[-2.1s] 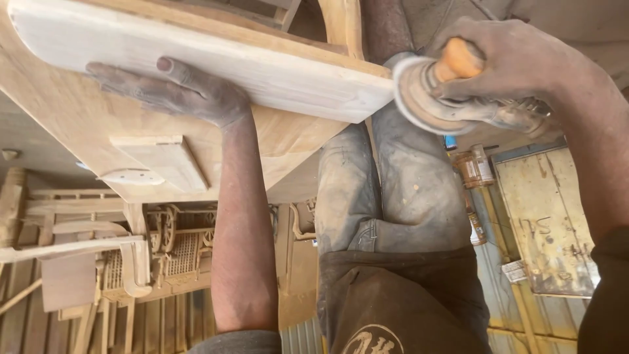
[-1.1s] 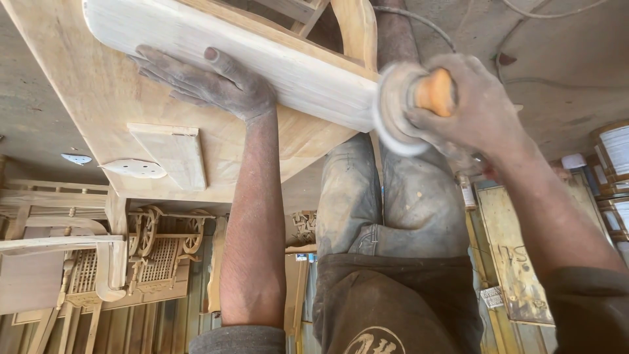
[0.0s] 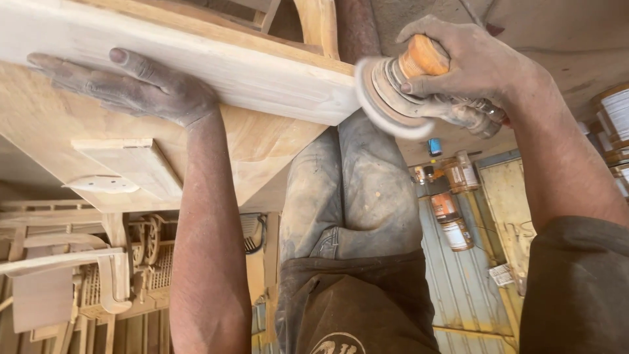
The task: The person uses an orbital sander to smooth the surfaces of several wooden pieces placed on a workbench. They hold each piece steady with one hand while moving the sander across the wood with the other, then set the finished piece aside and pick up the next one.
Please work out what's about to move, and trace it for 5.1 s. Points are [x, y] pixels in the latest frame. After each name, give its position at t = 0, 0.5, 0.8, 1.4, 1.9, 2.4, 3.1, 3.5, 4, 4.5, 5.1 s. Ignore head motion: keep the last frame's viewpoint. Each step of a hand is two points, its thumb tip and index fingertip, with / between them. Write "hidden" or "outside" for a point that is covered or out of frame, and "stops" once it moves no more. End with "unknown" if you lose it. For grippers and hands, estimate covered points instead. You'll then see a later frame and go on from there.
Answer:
orbital sander with orange cap: [408, 90] [397, 86] [397, 75] [342, 46] outside outside outside outside [496, 38] outside outside
long pale wooden plank with rounded end: [172, 59] [173, 62] [175, 56] [178, 50] [182, 40] [187, 34] [196, 21] [199, 43] [226, 64] [223, 65] [226, 73]
left hand: [118, 64]/[51, 71] [134, 63]/[69, 71] [147, 58]/[82, 66] [171, 48]/[99, 50] [186, 27]/[108, 32] [184, 18]/[110, 19] outside/[160, 53] [260, 71]/[168, 50] [270, 74]/[224, 22] [248, 11]/outside [265, 10]/outside
right hand: [408, 92]/[403, 39] [404, 91]/[398, 41] [399, 83]/[389, 32] [349, 52]/outside outside outside outside outside [495, 55]/outside outside outside

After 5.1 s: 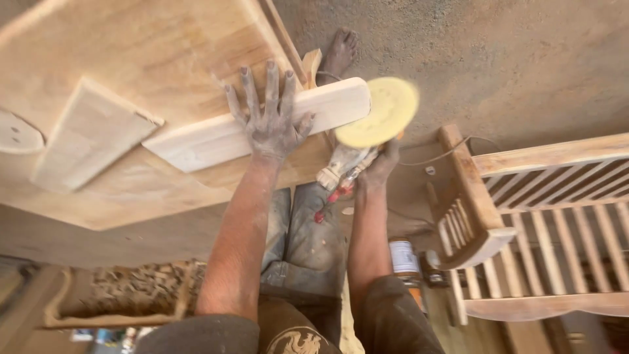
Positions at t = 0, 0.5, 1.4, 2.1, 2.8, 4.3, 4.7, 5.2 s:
orbital sander with orange cap: [374, 123] [393, 119] [420, 75] [408, 50] [412, 57] [369, 156] [347, 154] [357, 142]
long pale wooden plank with rounded end: [260, 123] [255, 131] [254, 130] [280, 115] [279, 116] [266, 124] stops
left hand: [310, 108]/[288, 72] [322, 107]/[303, 72] [349, 112]/[326, 62] [353, 107]/[330, 45] [354, 105]/[319, 53] [275, 118]/[245, 75] [270, 122]/[238, 76] [272, 121]/[244, 79]
right hand: [389, 130]/[378, 109] [415, 115]/[406, 97] [428, 66]/[434, 34] [404, 48]/[400, 11] [411, 51]/[407, 19] [367, 165]/[385, 140] [335, 172]/[366, 149] [339, 162]/[380, 142]

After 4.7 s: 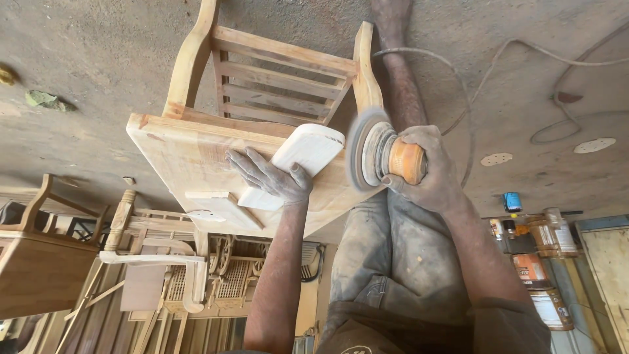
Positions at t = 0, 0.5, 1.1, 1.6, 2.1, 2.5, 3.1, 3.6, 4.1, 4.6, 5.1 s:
orbital sander with orange cap: [383, 154] [371, 145] [337, 140] [413, 154] [403, 127] [301, 84] [442, 136] [349, 141] [358, 136] [386, 83] [355, 67]
long pale wooden plank with rounded end: [291, 167] [286, 167] [290, 164] [295, 158] [302, 156] [297, 168] [296, 161] [296, 160] [297, 161] [298, 160] [296, 166]
left hand: [292, 163]/[246, 148] [294, 161]/[252, 146] [293, 152]/[262, 135] [295, 145]/[268, 125] [305, 147]/[299, 124] [306, 145]/[287, 123] [300, 144]/[274, 122] [298, 149]/[276, 123] [300, 147]/[280, 124] [301, 151]/[279, 128] [302, 149]/[282, 123]
right hand: [382, 180]/[404, 138] [370, 171]/[391, 138] [347, 163]/[326, 129] [414, 163]/[453, 133] [400, 137]/[455, 105] [319, 94]/[294, 31] [439, 139]/[474, 90] [352, 161]/[359, 146] [366, 148]/[362, 134] [367, 78]/[381, 17] [346, 84]/[370, 38]

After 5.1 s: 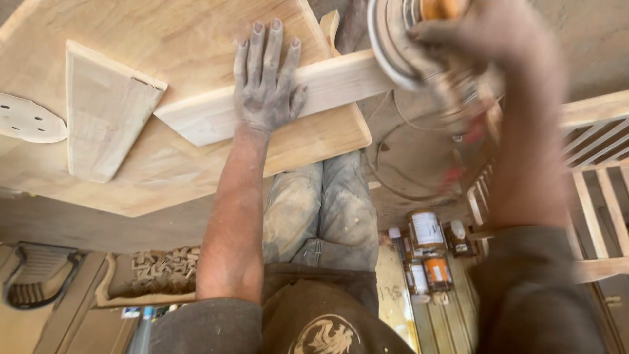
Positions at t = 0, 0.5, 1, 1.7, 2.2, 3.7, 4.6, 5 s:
orbital sander with orange cap: [418, 34] [409, 31] [394, 101] [340, 96] [406, 124] hidden [404, 33] [430, 38]
long pale wooden plank with rounded end: [280, 96] [272, 100] [280, 94] [288, 90] [290, 90] [237, 77] [275, 94] [272, 97]
left hand: [300, 81]/[295, 41] [299, 77]/[302, 35] [298, 79]/[294, 38] [276, 84]/[265, 43] [273, 88]/[263, 47] [287, 52]/[284, 8] [292, 78]/[291, 38] [292, 80]/[295, 43]
right hand: [413, 41]/[434, 21] [407, 55]/[434, 11] [376, 125]/[407, 109] [304, 109]/[360, 116] [403, 137]/[427, 128] outside [387, 50]/outside [405, 56]/[439, 2]

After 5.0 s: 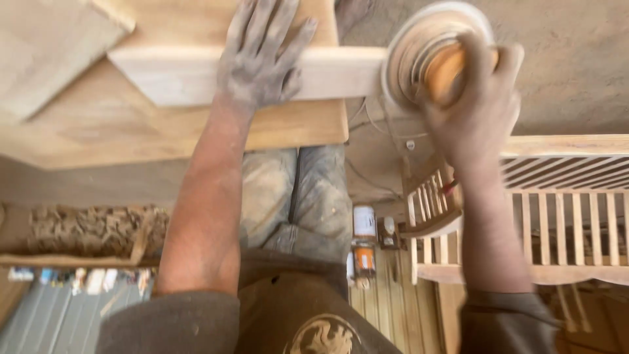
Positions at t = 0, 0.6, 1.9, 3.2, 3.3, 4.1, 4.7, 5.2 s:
orbital sander with orange cap: [439, 64] [415, 58] [373, 108] [380, 92] [376, 96] [344, 103] [410, 97] [404, 48]
long pale wooden plank with rounded end: [265, 75] [266, 75] [274, 65] [272, 63] [272, 64] [274, 67] [264, 72] [260, 77]
left hand: [289, 63]/[304, 25] [288, 63]/[308, 22] [277, 63]/[281, 20] [263, 59]/[267, 12] [262, 61]/[266, 12] [272, 66]/[272, 18] [291, 77]/[300, 40] [301, 73]/[306, 31]
right hand: [411, 74]/[457, 34] [403, 67]/[433, 6] [354, 129]/[393, 106] [385, 99]/[396, 73] [380, 106]/[390, 77] [363, 113]/[351, 92] [428, 104]/[427, 82] [408, 48]/[443, 8]

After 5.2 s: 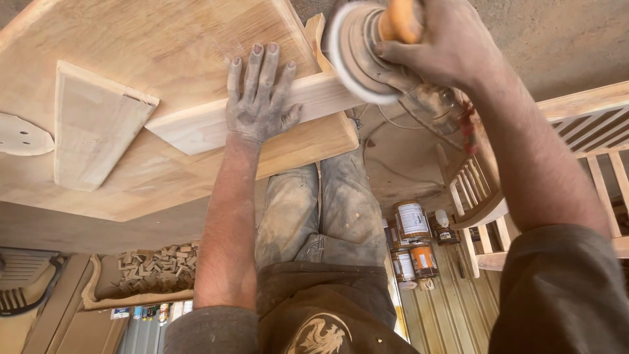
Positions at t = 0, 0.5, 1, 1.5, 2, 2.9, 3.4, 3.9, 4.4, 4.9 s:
orbital sander with orange cap: [381, 51] [388, 60] [394, 102] [415, 139] [381, 166] [397, 150] [405, 150] [392, 164] [394, 158] [397, 153]
long pale wooden plank with rounded end: [265, 108] [265, 108] [275, 97] [271, 90] [265, 83] [269, 86] [266, 89] [278, 128] [286, 134] [226, 111]
left hand: [298, 96]/[293, 60] [295, 93]/[282, 56] [282, 99]/[268, 59] [272, 102]/[265, 64] [305, 137]/[310, 110] [254, 123]/[223, 84] [265, 118]/[244, 97] [264, 128]/[273, 123] [259, 160]/[260, 143] [249, 141]/[232, 122]
right hand: [383, 51]/[407, 6] [385, 62]/[407, 48] [402, 105]/[416, 82] [406, 155]/[436, 139] [375, 178]/[396, 168] [388, 157]/[414, 152] [397, 157]/[428, 151] [384, 171]/[414, 165] [387, 164]/[416, 159] [390, 158]/[418, 154]

